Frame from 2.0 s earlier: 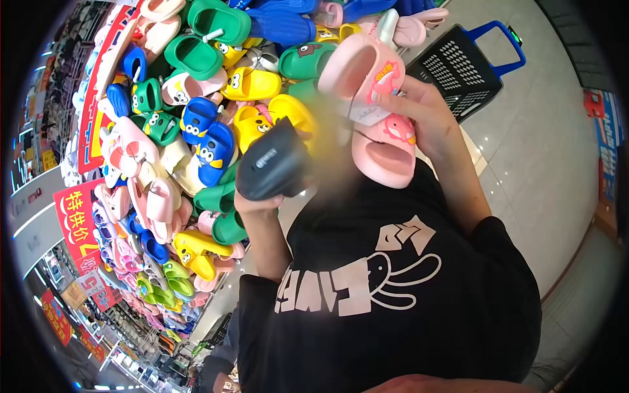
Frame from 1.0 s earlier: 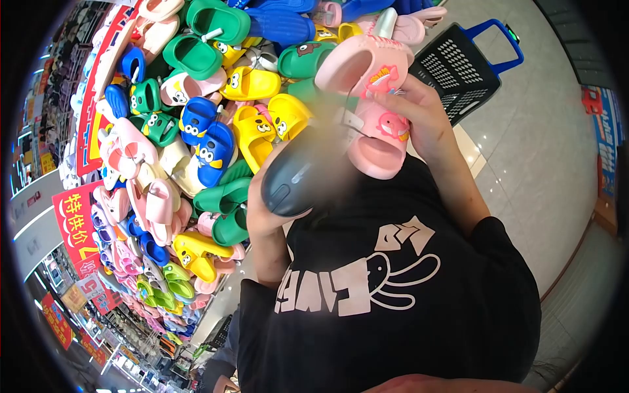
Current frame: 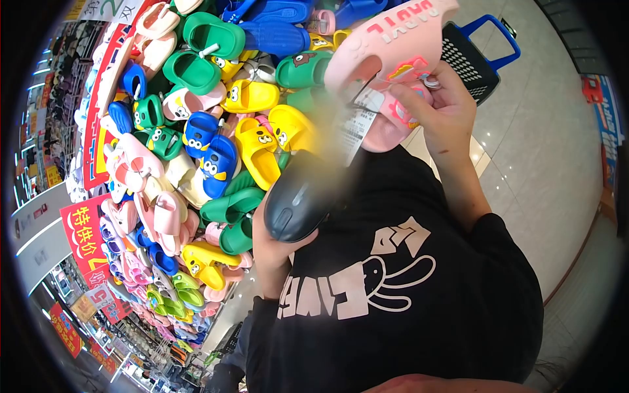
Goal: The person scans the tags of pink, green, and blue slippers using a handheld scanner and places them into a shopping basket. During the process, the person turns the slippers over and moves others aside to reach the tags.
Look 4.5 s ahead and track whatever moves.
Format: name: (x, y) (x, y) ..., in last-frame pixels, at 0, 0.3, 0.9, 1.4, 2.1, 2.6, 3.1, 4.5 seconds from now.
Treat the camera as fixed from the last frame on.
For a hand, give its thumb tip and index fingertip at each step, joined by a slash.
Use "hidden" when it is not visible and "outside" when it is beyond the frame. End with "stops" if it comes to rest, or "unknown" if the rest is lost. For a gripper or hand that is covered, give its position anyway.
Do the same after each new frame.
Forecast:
black handheld barcode scanner: (300, 196) (325, 187) (331, 183) (319, 183) (333, 179) (365, 176) (398, 147) (407, 130)
pair of pink slippers with lettered soles: (388, 77) (404, 60) (381, 57) (342, 32) (345, 30) (349, 35) stops
pair of green bear slippers: hidden hidden hidden hidden (424, 95) (424, 95) (424, 95) (408, 97)
left hand: (318, 232)/(297, 183) (336, 216)/(321, 180) (338, 215)/(323, 176) (331, 216)/(311, 180) (341, 210)/(327, 175) (371, 207)/(362, 175) (393, 161)/(386, 149) (410, 135)/(405, 125)
right hand: (396, 90)/(403, 58) (401, 88)/(413, 66) (387, 67)/(388, 57) (336, 31)/(338, 22) (340, 24)/(345, 19) (346, 50)/(346, 45) (463, 158)/(461, 158) (409, 97)/(406, 95)

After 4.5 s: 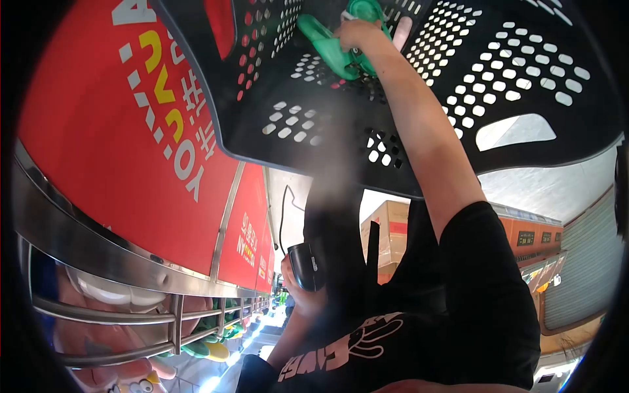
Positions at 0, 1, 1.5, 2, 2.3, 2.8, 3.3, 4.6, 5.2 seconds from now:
black handheld barcode scanner: (307, 265) (263, 392) outside outside outside outside (188, 371) (195, 386) (189, 386)
pair of green bear slippers: (342, 41) hidden outside outside outside outside (178, 380) (178, 375) (176, 372)
left hand: (317, 267)/(300, 255) outside/(276, 386) outside outside outside outside (199, 377)/(182, 364) (203, 391)/(197, 385) (197, 390)/(191, 385)

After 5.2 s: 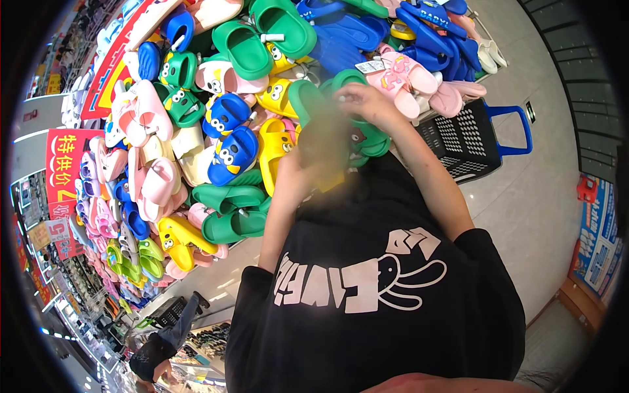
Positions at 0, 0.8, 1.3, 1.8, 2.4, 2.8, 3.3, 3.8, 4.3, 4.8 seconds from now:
black handheld barcode scanner: (322, 145) (334, 129) (339, 129) (340, 127) (337, 126) (299, 143) (261, 146) (278, 131) (292, 130) (302, 168)
pair of green bear slippers: (342, 123) (342, 118) (345, 116) (346, 116) (342, 117) (341, 118) (355, 120) (382, 45) (368, 53) (373, 55)
left hand: (328, 160)/(326, 149) (340, 146)/(337, 130) (336, 158)/(330, 138) (339, 149)/(331, 126) (331, 145)/(322, 127) (303, 166)/(296, 151) (275, 170)/(276, 154) (292, 152)/(290, 136) (304, 153)/(302, 136) (316, 191)/(314, 180)
right hand: (339, 105)/(335, 100) (343, 89)/(336, 96) (338, 89)/(338, 101) (337, 96)/(330, 97) (327, 95)/(332, 104) (346, 133)/(346, 124) (358, 130)/(360, 122) (387, 34)/(383, 45) (378, 30)/(382, 35) (417, 136)/(415, 128)

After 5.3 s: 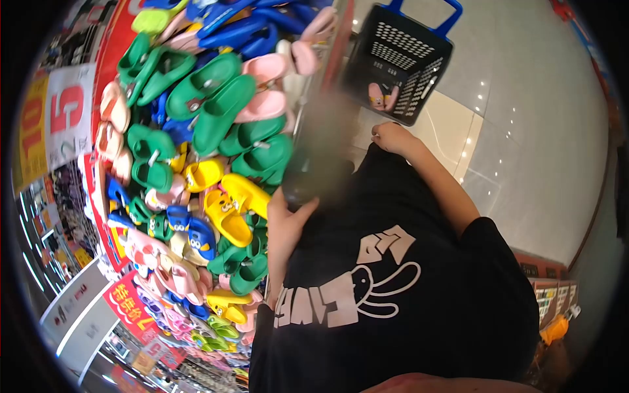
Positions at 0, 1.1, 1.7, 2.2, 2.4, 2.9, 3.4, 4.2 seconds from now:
black handheld barcode scanner: (307, 175) (366, 151) (380, 158) (399, 160) (409, 156) (339, 191) (221, 261) (206, 235)
pair of pink cartoon-face slippers: (382, 96) (382, 96) (383, 89) (472, 91) (485, 109) (437, 124) (235, 200) (217, 176)
left hand: (316, 200)/(307, 184) (371, 155)/(361, 145) (385, 169)/(374, 157) (403, 172)/(391, 166) (408, 161)/(399, 154) (347, 220)/(352, 181) (232, 283)/(234, 262) (213, 252)/(214, 232)
right hand: (374, 140)/(377, 135) (382, 97)/(379, 94) (385, 81)/(384, 90) (480, 80)/(462, 75) (499, 98)/(479, 92) (470, 111)/(449, 101) (234, 210)/(231, 200) (233, 166)/(233, 157)

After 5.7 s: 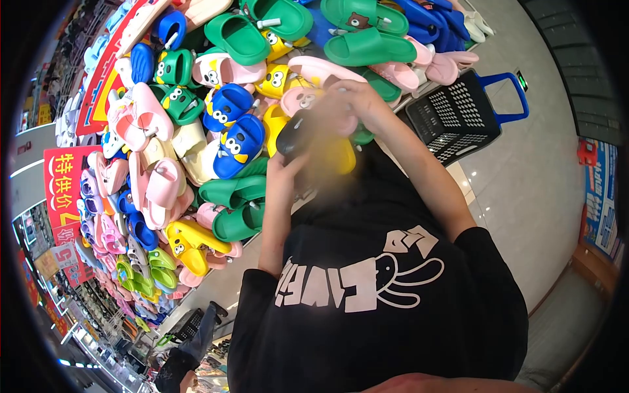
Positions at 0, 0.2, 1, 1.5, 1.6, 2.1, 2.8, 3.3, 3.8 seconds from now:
black handheld barcode scanner: (299, 138) (316, 154) (341, 127) (349, 155) (350, 170) (398, 182) (476, 213) (495, 198) (509, 155)
left hand: (304, 153)/(304, 140) (318, 173)/(321, 166) (334, 146)/(323, 127) (344, 178)/(337, 155) (341, 192)/(337, 171) (383, 204)/(381, 184) (470, 225)/(468, 210) (493, 207)/(487, 197) (508, 165)/(501, 156)
right hand: (336, 96)/(329, 95) (341, 98)/(330, 101) (331, 114)/(320, 111) (373, 97)/(368, 95) (391, 105)/(387, 103) (423, 184)/(422, 184) (472, 221)/(470, 223) (509, 175)/(505, 173) (536, 120)/(535, 118)

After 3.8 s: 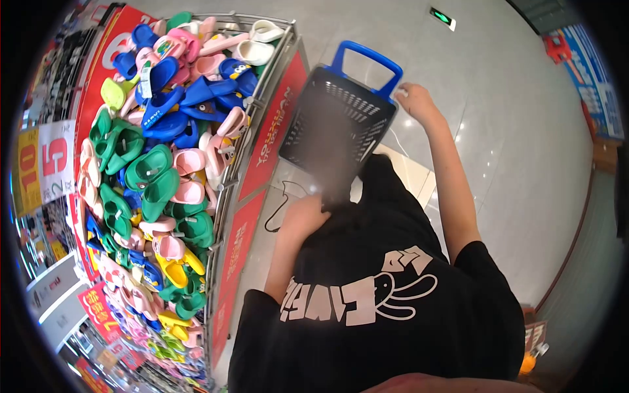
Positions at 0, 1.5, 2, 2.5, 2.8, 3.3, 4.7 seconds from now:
black handheld barcode scanner: (335, 194) (381, 226) (382, 237) (374, 239) (381, 228) (408, 202) (392, 93)
black shopping basket with blue handle: (337, 123) (354, 107) (356, 112) (371, 112) (367, 109) (368, 106) (363, 57)
left hand: (328, 214)/(319, 203) (386, 249)/(374, 246) (383, 258)/(372, 250) (379, 255)/(366, 248) (390, 240)/(375, 235) (397, 188)/(401, 205) (380, 89)/(373, 85)
right hand: (397, 92)/(400, 87) (426, 104)/(429, 106) (404, 167)/(402, 169) (409, 162)/(403, 163) (393, 179)/(392, 185) (406, 171)/(414, 162) (404, 85)/(402, 85)

